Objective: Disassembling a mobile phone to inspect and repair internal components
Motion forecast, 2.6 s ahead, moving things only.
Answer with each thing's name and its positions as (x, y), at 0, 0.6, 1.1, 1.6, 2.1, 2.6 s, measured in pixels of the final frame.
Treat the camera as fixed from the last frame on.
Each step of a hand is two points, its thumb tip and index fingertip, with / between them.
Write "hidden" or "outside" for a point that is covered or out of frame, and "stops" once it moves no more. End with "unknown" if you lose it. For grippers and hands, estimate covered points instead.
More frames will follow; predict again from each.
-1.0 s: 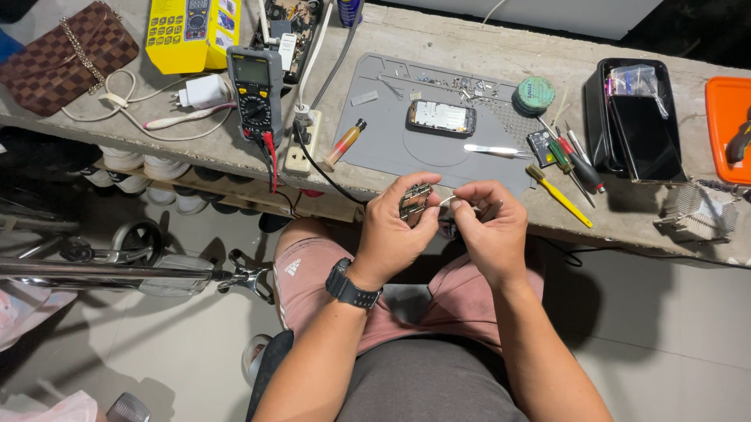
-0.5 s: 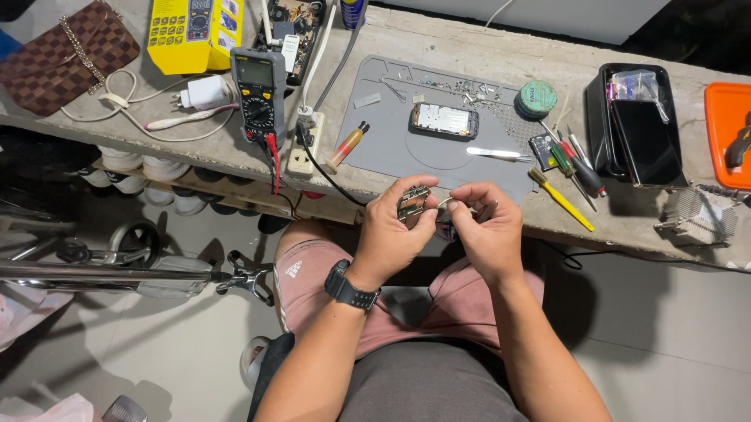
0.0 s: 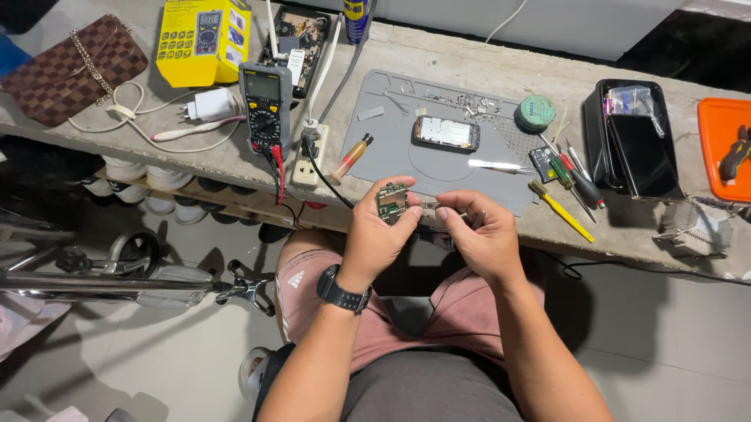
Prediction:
green phone circuit board: (392, 203) (388, 200) (387, 201) (393, 225) (402, 205) (416, 161)
small silver metal shield: (428, 207) (424, 207) (427, 197) (456, 131) (422, 111) (422, 111)
small dark precision screwdriver: (466, 218) (466, 217) (473, 209) (476, 211) (479, 213) (474, 166)
left hand: (417, 210)/(412, 180) (412, 206)/(408, 183) (417, 205)/(406, 182) (391, 195)/(411, 190) (380, 177)/(419, 168) (397, 132)/(430, 125)
right hand: (442, 212)/(438, 198) (433, 213)/(429, 204) (440, 202)/(433, 191) (452, 137)/(453, 124) (476, 191)/(462, 164) (472, 171)/(462, 157)

